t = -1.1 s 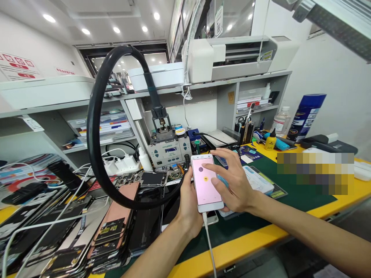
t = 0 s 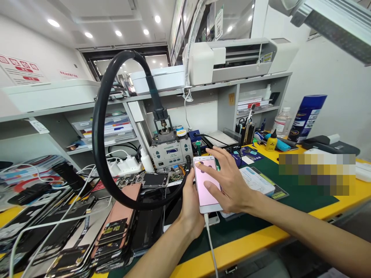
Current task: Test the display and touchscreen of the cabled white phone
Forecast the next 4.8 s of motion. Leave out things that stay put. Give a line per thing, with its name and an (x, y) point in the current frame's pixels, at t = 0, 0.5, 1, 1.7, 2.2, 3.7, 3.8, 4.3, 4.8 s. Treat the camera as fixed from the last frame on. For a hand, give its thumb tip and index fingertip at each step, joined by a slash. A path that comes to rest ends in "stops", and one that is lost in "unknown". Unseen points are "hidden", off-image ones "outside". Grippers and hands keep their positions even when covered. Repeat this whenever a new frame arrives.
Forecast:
right hand: (207, 184)/(198, 166) (207, 186)/(197, 167) (208, 189)/(196, 172) (209, 197)/(196, 185) (211, 196)/(198, 189) (226, 188)/(214, 188) (226, 186)/(214, 185) (224, 177)/(212, 173) (222, 172)/(210, 164)

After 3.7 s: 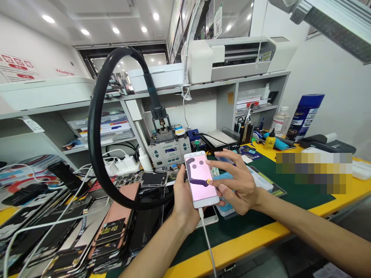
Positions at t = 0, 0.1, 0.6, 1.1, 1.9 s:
right hand: (225, 187)/(213, 186) (225, 185)/(212, 184) (222, 176)/(211, 172) (220, 171)/(209, 163) (218, 170)/(208, 158)

